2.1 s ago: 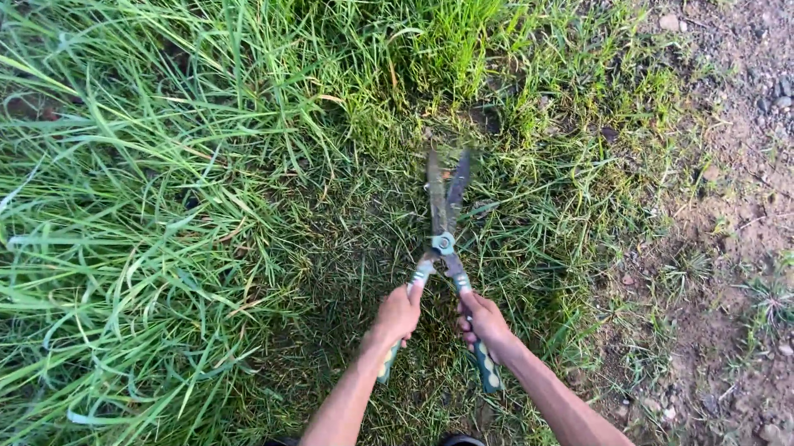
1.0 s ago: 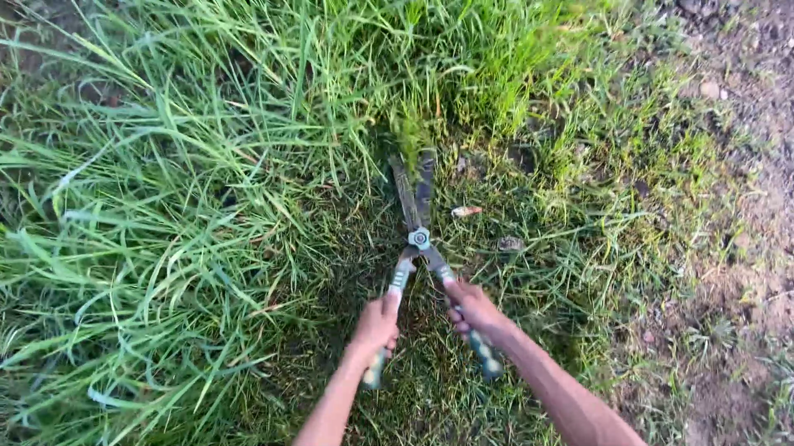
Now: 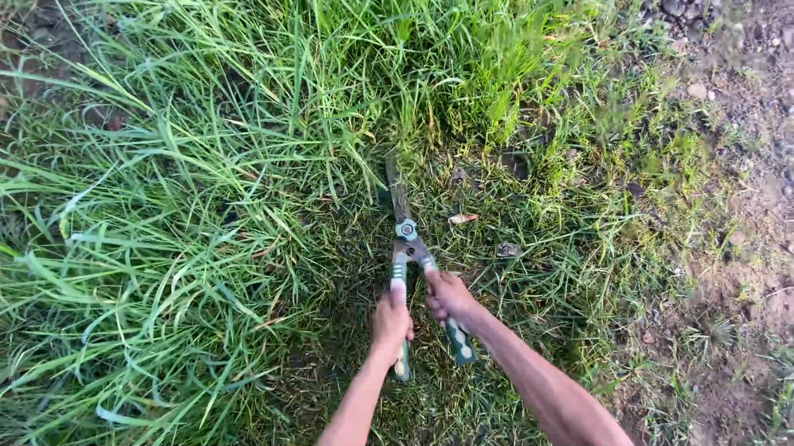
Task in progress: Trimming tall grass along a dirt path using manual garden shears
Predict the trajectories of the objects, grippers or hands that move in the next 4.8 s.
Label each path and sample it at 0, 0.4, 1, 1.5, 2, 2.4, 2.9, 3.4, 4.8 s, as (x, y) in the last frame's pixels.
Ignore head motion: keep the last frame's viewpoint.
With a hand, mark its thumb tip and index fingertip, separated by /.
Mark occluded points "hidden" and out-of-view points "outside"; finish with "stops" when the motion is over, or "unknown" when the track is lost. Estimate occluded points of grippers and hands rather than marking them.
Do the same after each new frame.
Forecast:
green-handled garden shears: (407, 230) (434, 270) (418, 257) (396, 229) (389, 227) (393, 242) (501, 270) (449, 270) (420, 252)
left hand: (397, 288)/(405, 302) (374, 312)/(375, 326) (386, 321)/(387, 338) (390, 295)/(399, 312) (386, 287)/(395, 306) (377, 305)/(382, 320) (466, 324)/(459, 332) (394, 321)/(397, 328) (396, 311)/(404, 330)
right hand: (428, 269)/(427, 290) (480, 295)/(485, 315) (457, 297)/(455, 316) (422, 270)/(421, 291) (419, 262)/(421, 281) (419, 279)/(420, 299) (510, 318)/(500, 339) (482, 314)/(482, 334) (446, 289)/(453, 312)

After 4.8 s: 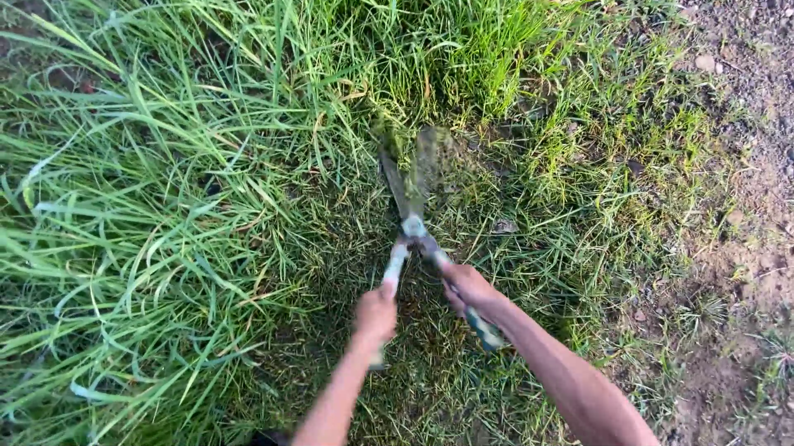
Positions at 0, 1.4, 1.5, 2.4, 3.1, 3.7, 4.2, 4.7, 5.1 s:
green-handled garden shears: (413, 228) (450, 235) (469, 247) (386, 220) (446, 223) (484, 249) (455, 272) (438, 287) (408, 224)
left hand: (388, 287)/(396, 306) (413, 289)/(409, 308) (427, 296)/(421, 312) (364, 291)/(367, 307) (413, 283)/(409, 298) (432, 291)/(409, 289) (477, 285)/(439, 281) (451, 291)/(423, 289) (384, 291)/(386, 304)
right hand: (439, 265)/(446, 289) (472, 279)/(466, 301) (490, 292)/(484, 315) (418, 261)/(417, 281) (463, 272)/(455, 290) (502, 301)/(497, 322) (477, 323)/(477, 348) (463, 340)/(468, 363) (443, 267)/(440, 290)

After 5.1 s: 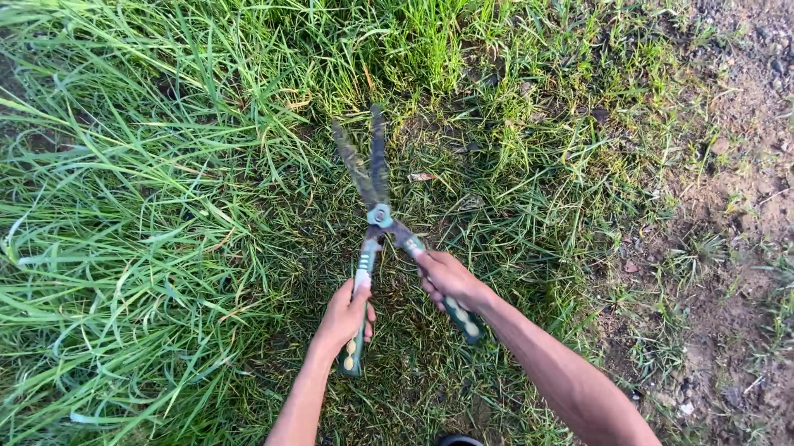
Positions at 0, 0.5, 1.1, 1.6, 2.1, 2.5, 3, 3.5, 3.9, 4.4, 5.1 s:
green-handled garden shears: (380, 217) (438, 208) (393, 206) (348, 226) (424, 202) (461, 186) (436, 163) (445, 140) (455, 112) (440, 135) (440, 134)
left hand: (367, 285)/(373, 298) (417, 268)/(413, 279) (373, 269)/(373, 279) (345, 301)/(351, 302) (379, 246)/(385, 262) (421, 235)/(426, 257) (407, 217)/(410, 236) (417, 191)/(417, 210) (416, 167)/(425, 174) (396, 193)/(398, 207) (421, 204)/(416, 211)
right hand: (420, 253)/(421, 275) (460, 254)/(455, 271) (421, 247)/(418, 265) (389, 269)/(388, 284) (450, 253)/(448, 276) (490, 237)/(485, 264) (470, 204)/(472, 229) (482, 181)/(480, 204) (499, 153)/(492, 170) (486, 169)/(491, 192) (483, 175)/(485, 195)

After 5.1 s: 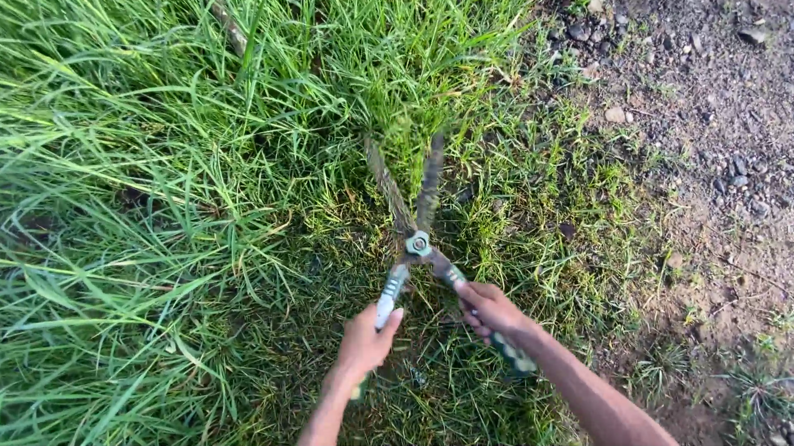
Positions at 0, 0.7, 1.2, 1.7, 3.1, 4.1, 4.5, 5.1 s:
green-handled garden shears: (418, 244) (422, 238) (446, 257) (398, 238) (411, 217) (436, 290) (422, 276) (420, 279)
left hand: (400, 317)/(394, 319) (439, 321)/(428, 330) (405, 329)/(400, 317) (405, 309)/(412, 327) (398, 285)/(407, 300) (388, 345)/(381, 352) (434, 288)/(404, 292) (436, 277)/(407, 291)
right hand: (460, 288)/(462, 309) (447, 293)/(446, 315) (499, 298)/(497, 317) (424, 291)/(429, 309) (444, 259)/(445, 280) (468, 331)/(476, 359) (454, 318)/(462, 343) (450, 318)/(460, 347)

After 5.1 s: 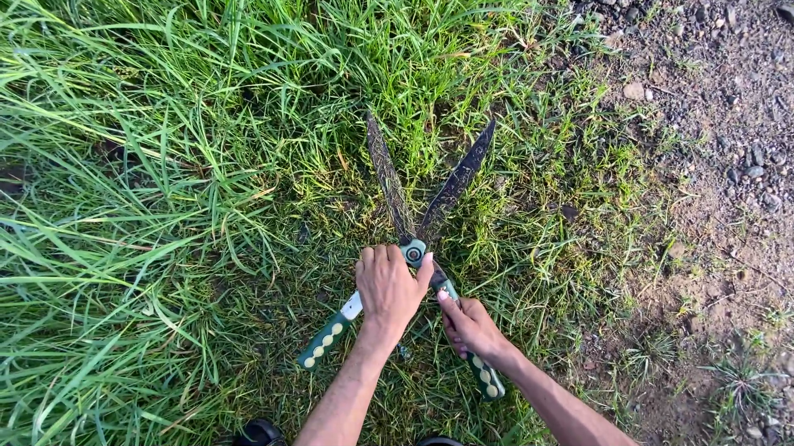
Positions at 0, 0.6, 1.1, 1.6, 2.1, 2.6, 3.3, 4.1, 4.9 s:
green-handled garden shears: (413, 254) (413, 258) (416, 213) (383, 166) (384, 171) (412, 201) (408, 195) (402, 185) (424, 221)
left hand: (429, 253)/(399, 265) (426, 262)/(398, 266) (380, 275)/(383, 296) (372, 243)/(383, 265) (389, 244)/(402, 261) (360, 268)/(365, 280) (371, 258)/(375, 280) (375, 251)/(385, 271) (367, 268)/(370, 286)
right hand: (441, 295)/(449, 325) (441, 297)/(447, 333) (457, 251)/(455, 281) (421, 208)/(418, 239) (420, 211)/(415, 238) (454, 238)/(454, 267) (444, 232)/(444, 260) (430, 229)/(438, 256) (461, 258)/(461, 283)

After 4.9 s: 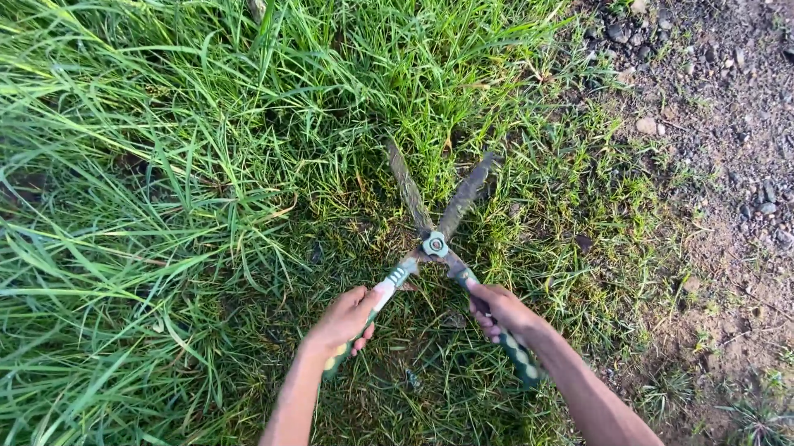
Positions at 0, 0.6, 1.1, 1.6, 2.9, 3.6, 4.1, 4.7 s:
green-handled garden shears: (435, 245) (436, 266) (405, 251) (443, 254) (435, 262) (437, 241) (415, 228) (393, 201)
left hand: (376, 291)/(379, 309) (371, 319)/(373, 327) (386, 329)/(394, 348) (407, 317)/(406, 320) (386, 316)/(377, 324) (389, 289)/(383, 308) (412, 300)/(416, 318) (398, 278)/(407, 290)
right hand: (472, 283)/(471, 309) (477, 304)/(481, 329) (444, 298)/(447, 322) (480, 293)/(480, 313) (479, 292)/(479, 312) (475, 280)/(472, 300) (438, 276)/(434, 298) (424, 246)/(422, 270)

